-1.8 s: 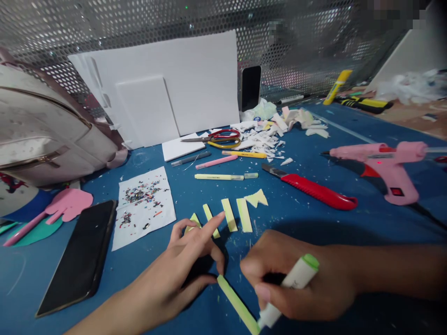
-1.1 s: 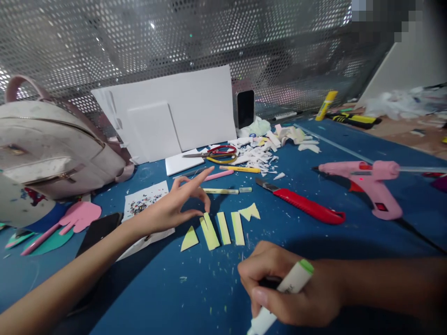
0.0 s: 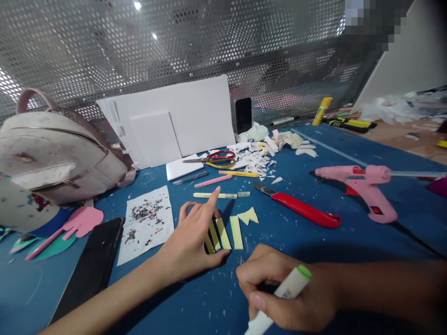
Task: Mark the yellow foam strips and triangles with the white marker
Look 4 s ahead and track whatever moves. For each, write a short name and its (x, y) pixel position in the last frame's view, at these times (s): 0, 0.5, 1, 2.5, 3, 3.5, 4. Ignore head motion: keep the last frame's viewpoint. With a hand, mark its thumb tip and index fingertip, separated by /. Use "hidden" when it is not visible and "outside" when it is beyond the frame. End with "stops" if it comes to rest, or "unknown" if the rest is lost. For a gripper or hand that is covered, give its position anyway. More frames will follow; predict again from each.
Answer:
white marker with green end: (279, 300) (275, 268) (272, 304) (281, 317) (280, 319) (264, 282) (265, 288)
medium yellow foam strip: (223, 234) (229, 293) (229, 301) stops
left hand: (225, 248)/(221, 188) (219, 314)/(213, 232) (220, 322)/(213, 239) (224, 329)/(214, 240) (225, 326)/(214, 240) (222, 324)/(214, 237) (223, 322)/(215, 237)
right hand: (256, 305)/(267, 320) (246, 258)/(255, 274) (243, 296)/(247, 306) (247, 311)/(260, 326) (253, 324)/(269, 329) (237, 277)/(253, 281) (237, 283)/(253, 288)

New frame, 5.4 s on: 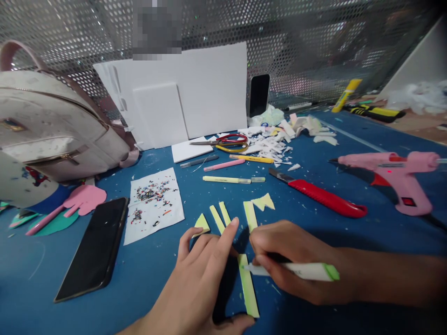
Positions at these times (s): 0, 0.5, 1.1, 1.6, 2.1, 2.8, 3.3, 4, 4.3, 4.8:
white marker with green end: (293, 270) (298, 255) (297, 257) (297, 268) (291, 283) (298, 289) (297, 289) (306, 287) (339, 287) (343, 291)
medium yellow foam strip: (248, 286) (249, 289) (243, 279) (238, 289) (237, 288) (237, 288) (237, 289) (236, 282) (230, 224) (236, 216)
left hand: (236, 303)/(235, 222) (232, 305)/(240, 227) (213, 280)/(235, 222) (220, 279)/(229, 228) (229, 301)/(229, 226) (233, 302)/(229, 228) (234, 303)/(230, 227) (224, 295)/(227, 219) (226, 235)/(222, 175) (236, 230)/(238, 170)
right hand: (259, 263)/(280, 269) (263, 247)/(280, 258) (261, 251)/(283, 264) (262, 266)/(279, 274) (260, 280)/(267, 288) (264, 286)/(284, 298) (260, 282)/(281, 298) (271, 281)/(286, 302) (308, 272)/(302, 295) (313, 280)/(300, 293)

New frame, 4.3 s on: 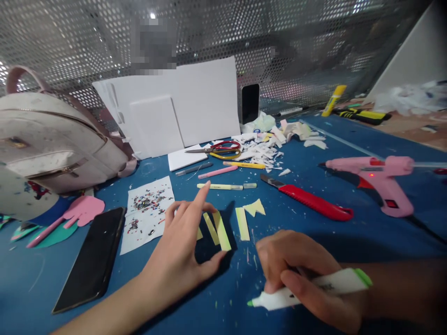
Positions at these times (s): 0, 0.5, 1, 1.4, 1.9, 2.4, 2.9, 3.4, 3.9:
white marker with green end: (312, 289) (315, 294) (335, 297) (309, 272) (280, 275) (282, 285) (283, 286) (289, 298) (296, 314)
medium yellow foam strip: (221, 231) (229, 223) stops
wide yellow foam strip: (242, 223) (242, 223) (244, 229) (240, 295) stops
left hand: (216, 242)/(210, 185) (228, 237)/(227, 179) (240, 244)/(241, 181) (235, 313)/(222, 231) (231, 316)/(221, 229) (227, 312)/(222, 231) (229, 312)/(223, 230) (231, 315)/(223, 229) (231, 316)/(222, 230)
right hand: (283, 276)/(281, 298) (288, 284)/(279, 297) (311, 301)/(304, 307) (278, 267)/(279, 281) (246, 269)/(262, 275) (252, 284)/(266, 291) (253, 285)/(265, 292) (257, 298)/(269, 306) (256, 310)/(273, 318)

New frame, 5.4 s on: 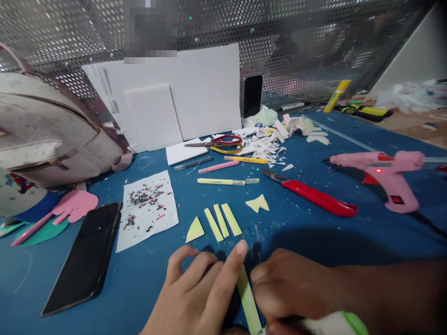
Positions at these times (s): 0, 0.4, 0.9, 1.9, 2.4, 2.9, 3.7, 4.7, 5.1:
white marker with green end: (316, 327) (312, 317) (310, 239) (291, 266) (289, 265) (280, 257) (307, 239) (287, 278) (289, 281)
wide yellow foam strip: (248, 300) (248, 299) (250, 296) (243, 290) (243, 290) (243, 291) (248, 302) (247, 308) (247, 311)
left hand: (259, 332)/(239, 245) (259, 330)/(236, 242) (242, 309)/(240, 230) (218, 277)/(227, 221) (217, 277)/(225, 222) (216, 278)/(225, 223) (225, 290)/(229, 227) unknown
right hand: outside (270, 314)/(288, 324) (293, 219)/(283, 248) (247, 276)/(275, 276) (247, 274)/(273, 277) (246, 269)/(274, 273) (260, 238)/(280, 263) (251, 277)/(260, 280) (252, 281)/(268, 282)

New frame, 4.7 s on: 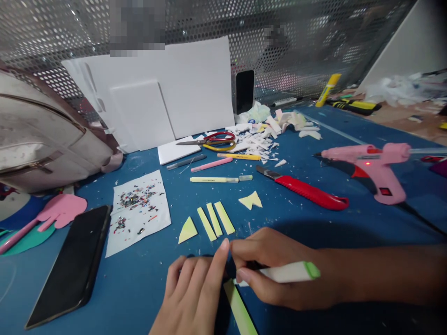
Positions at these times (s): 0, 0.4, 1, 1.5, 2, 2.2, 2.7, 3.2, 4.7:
white marker with green end: (278, 275) (280, 278) (323, 302) (372, 327) (367, 334) (371, 334) (362, 314) (353, 314) (282, 267)
wide yellow foam strip: (240, 307) (240, 310) (234, 293) (237, 216) stops
notched yellow foam double triangle: (250, 200) (250, 200) (250, 200) (250, 200) (257, 205) (245, 232) (233, 301) (229, 294) (236, 283)
right hand: (243, 276)/(252, 279) (244, 280)/(259, 281) (275, 324)/(295, 317) outside outside outside outside/(313, 334) (323, 333)/(301, 326) (242, 265)/(263, 272)

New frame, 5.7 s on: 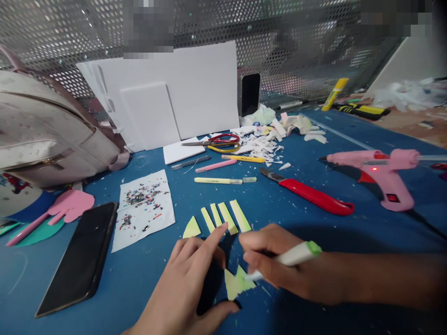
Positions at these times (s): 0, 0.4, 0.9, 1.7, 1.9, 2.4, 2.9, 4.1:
white marker with green end: (285, 261) (284, 260) (282, 260) (282, 256) (282, 255) (282, 261) (282, 270) (290, 241)
notched yellow foam double triangle: (238, 283) (239, 283) (238, 283) (238, 283) (238, 284) (238, 283) (236, 284) (240, 294)
right hand: (241, 261)/(270, 270) (241, 255)/(269, 268) (241, 254)/(270, 269) (240, 246)/(268, 266) (240, 246)/(269, 263) (239, 260)/(269, 271) (240, 269)/(268, 275) (256, 230)/(270, 267)

